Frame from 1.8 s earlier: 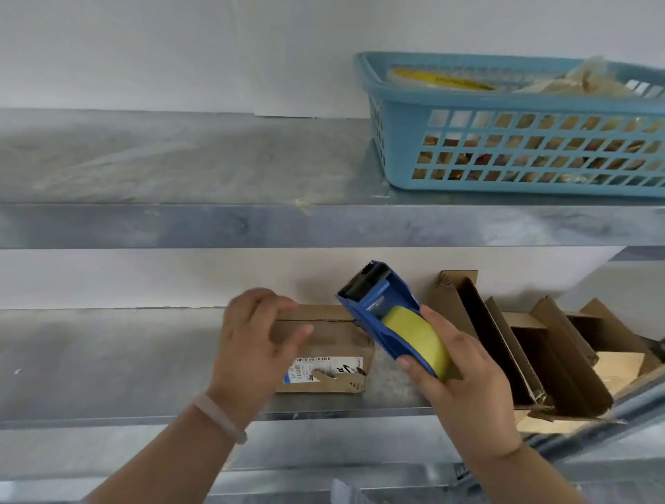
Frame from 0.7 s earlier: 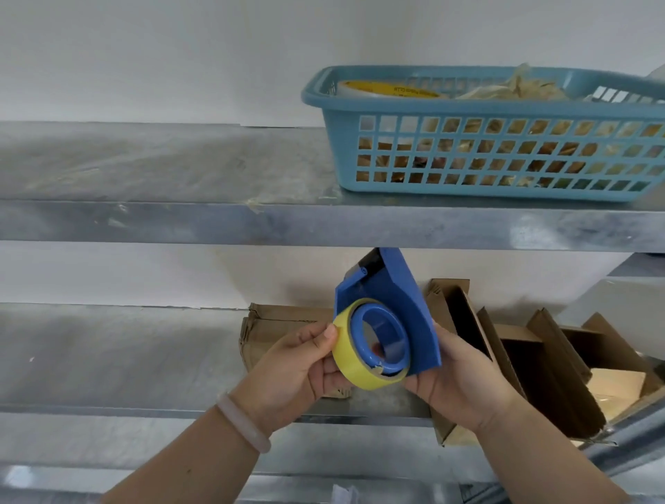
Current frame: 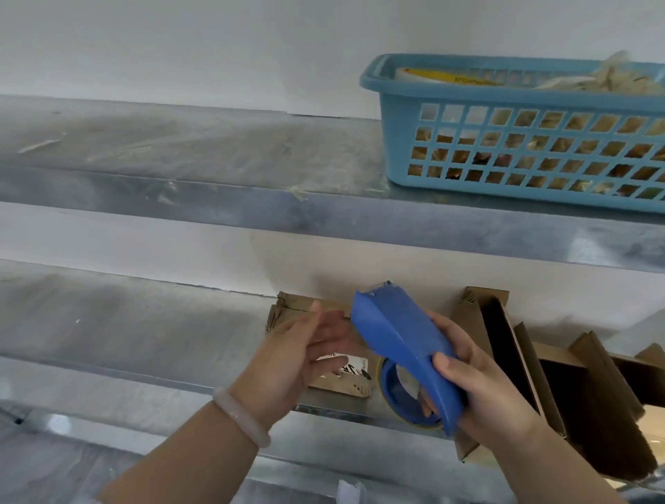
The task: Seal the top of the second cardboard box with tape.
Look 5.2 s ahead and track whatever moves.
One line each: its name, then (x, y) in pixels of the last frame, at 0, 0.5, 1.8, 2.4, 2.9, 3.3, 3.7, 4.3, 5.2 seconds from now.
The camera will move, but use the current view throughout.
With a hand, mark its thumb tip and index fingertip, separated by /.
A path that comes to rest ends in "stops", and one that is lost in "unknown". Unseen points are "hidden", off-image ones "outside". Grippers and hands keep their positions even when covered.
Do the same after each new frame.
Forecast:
blue tape dispenser with yellowish tape roll: (408, 355) (393, 361) (329, 298) (324, 306) (335, 295) (341, 294) (351, 296) (338, 306) (338, 309)
left hand: (322, 303)/(346, 315) (332, 316)/(350, 315) (281, 288)/(279, 296) (257, 297)/(259, 303) (264, 275)/(266, 280) (267, 280)/(268, 285) (272, 274)/(273, 281) (268, 294)/(268, 301) (281, 313)/(279, 323)
right hand: (429, 362)/(410, 318) (410, 385)/(386, 308) (339, 308)/(322, 270) (335, 316)/(311, 274) (342, 303)/(335, 273) (349, 302)/(335, 275) (364, 305)/(341, 265) (341, 313)/(320, 273) (343, 317)/(321, 279)

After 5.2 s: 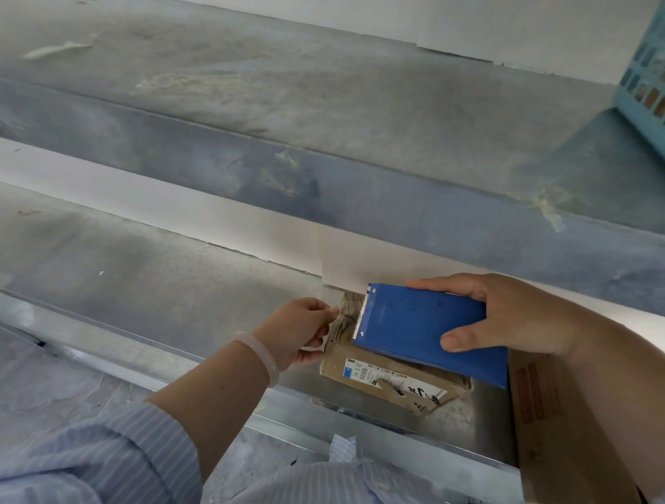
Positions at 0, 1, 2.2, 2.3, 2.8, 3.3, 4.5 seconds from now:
blue tape dispenser with yellowish tape roll: (430, 330) (444, 332) (470, 345) (474, 345) (479, 359) (476, 360) (465, 366)
small cardboard box with white label: (393, 367) (397, 367) (370, 350) (369, 350) (368, 352) (370, 355) (344, 339)
left hand: (337, 307)/(334, 319) (354, 295)/(360, 311) (358, 354)/(365, 286) (355, 352)/(363, 289) (355, 353)/(363, 285) (355, 353)/(384, 312) (370, 366)/(376, 306)
right hand: (437, 342)/(409, 286) (455, 351)/(423, 289) (487, 358)/(450, 295) (493, 358)/(454, 297) (499, 373)/(456, 306) (496, 373)/(456, 305) (484, 385)/(452, 317)

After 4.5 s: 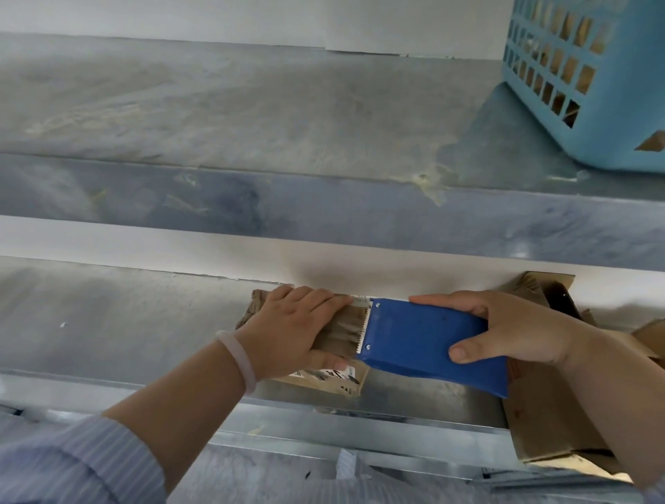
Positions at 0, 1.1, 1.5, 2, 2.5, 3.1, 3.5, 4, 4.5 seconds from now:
blue tape dispenser with yellowish tape roll: (432, 343) (445, 354) (446, 360) (460, 374) (423, 360) (425, 343) (432, 342) stops
small cardboard box with white label: (314, 341) (314, 341) (297, 339) (298, 340) (296, 338) (297, 341) (302, 342) (301, 342) (307, 338)
left hand: (348, 362)/(346, 302) (355, 338)/(359, 284) (356, 315)/(356, 292) (359, 317)/(354, 297) (358, 315)/(351, 300) (338, 288)/(338, 268) (300, 275)/(316, 251) (288, 309)/(242, 271) (254, 287)/(245, 281)
right hand: (450, 357)/(414, 299) (443, 367)/(416, 311) (459, 378)/(423, 316) (455, 389)/(428, 325) (413, 371)/(413, 312) (451, 395)/(410, 341) (437, 395)/(414, 340) (352, 321)/(374, 300) (358, 304)/(354, 301)

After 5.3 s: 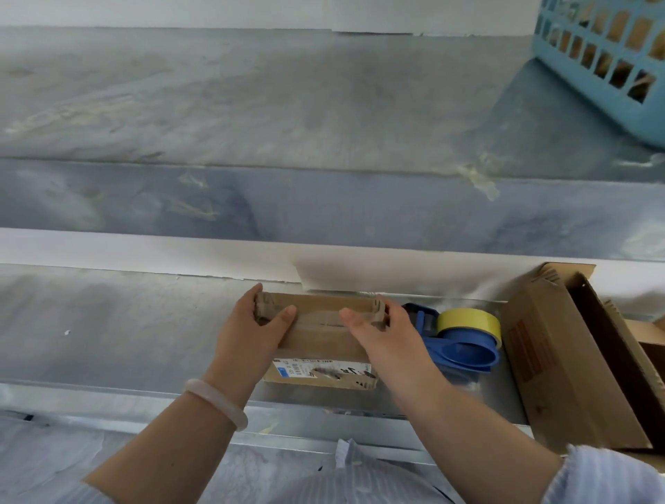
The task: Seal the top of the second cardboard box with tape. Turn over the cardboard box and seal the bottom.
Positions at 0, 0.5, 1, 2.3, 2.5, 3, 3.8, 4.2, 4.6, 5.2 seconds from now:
blue tape dispenser with yellowish tape roll: (457, 340) (457, 340) (457, 340) (457, 340) (457, 340) (457, 340) (457, 340) (457, 340) (449, 338) (489, 367)
small cardboard box with white label: (322, 339) (323, 338) (318, 340) (321, 339) (321, 338) (325, 336) (331, 345) (351, 345) (361, 331) (370, 338)
left hand: (292, 303)/(259, 280) (270, 303)/(269, 282) (309, 354)/(300, 291) (297, 343)/(292, 305) (296, 346)/(281, 286) (297, 350)/(297, 312) (306, 396)/(303, 329) (354, 410)/(345, 331) (375, 394)/(351, 314) (479, 401)/(489, 364)
right hand: (339, 304)/(370, 290) (356, 308)/(361, 304) (342, 345)/(335, 307) (356, 338)/(361, 312) (361, 339)/(367, 301) (360, 341)/(358, 312) (363, 330)/(377, 278) (380, 354)/(380, 292) (472, 341)/(487, 301) (465, 374)/(464, 334)

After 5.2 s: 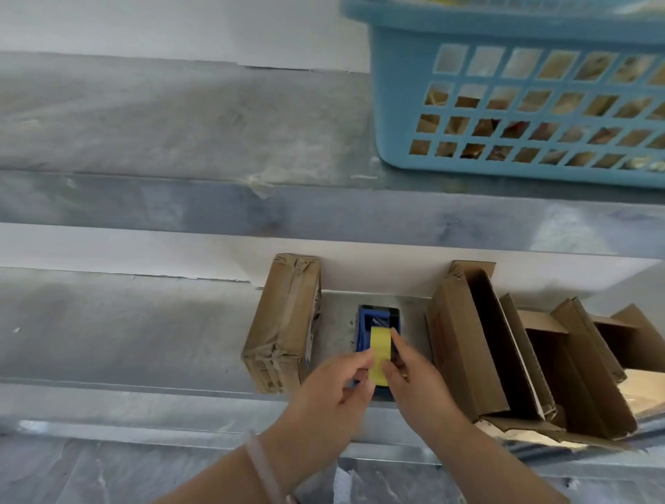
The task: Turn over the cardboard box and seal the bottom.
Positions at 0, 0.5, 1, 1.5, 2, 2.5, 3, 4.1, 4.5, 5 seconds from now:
blue tape dispenser with yellowish tape roll: (378, 345) (381, 352) (420, 333) (424, 355) (388, 440) (345, 455) (349, 446) (373, 389) (348, 387) (374, 396)
left hand: (372, 375)/(385, 345) (381, 357)/(372, 359) (347, 342)/(376, 335) (373, 376)/(384, 359) (328, 350)/(347, 359) (290, 343)/(292, 377) (239, 325)/(240, 351) (235, 340)/(244, 345) (252, 340)/(235, 325) (289, 335)/(301, 297)
right hand: (379, 359)/(384, 324) (392, 381)/(379, 350) (464, 336)/(441, 318) (452, 359)/(418, 335) (405, 451)/(398, 350) (367, 460)/(345, 402) (380, 458)/(353, 410) (373, 403)/(358, 361) (345, 399)/(332, 363) (373, 410)/(362, 367)

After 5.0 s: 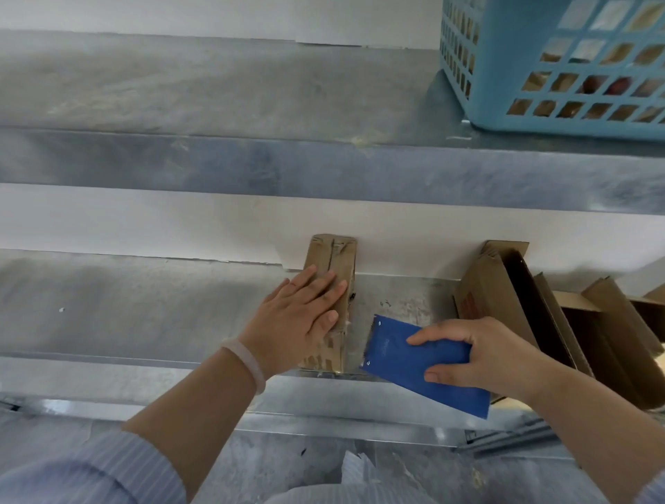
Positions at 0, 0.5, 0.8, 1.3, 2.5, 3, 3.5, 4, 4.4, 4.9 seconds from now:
blue tape dispenser with yellowish tape roll: (426, 363) (415, 366) (390, 364) (435, 303) (402, 326) stops
left hand: (335, 309)/(343, 274) (337, 312)/(345, 276) (339, 310)/(348, 277) (335, 309)/(344, 276) (304, 296)/(306, 268) (319, 332)/(321, 283) (326, 310)/(324, 281) (311, 306)/(318, 285) (313, 303)/(318, 281) (305, 312)/(314, 286)
right hand: (423, 377)/(409, 337) (400, 379)/(384, 339) (372, 360)/(364, 330) (421, 331)/(402, 287) (337, 315)/(353, 283) (327, 331)/(335, 287) (322, 315)/(345, 283) (338, 316)/(345, 288) (344, 310)/(346, 287) (340, 311)/(342, 288)

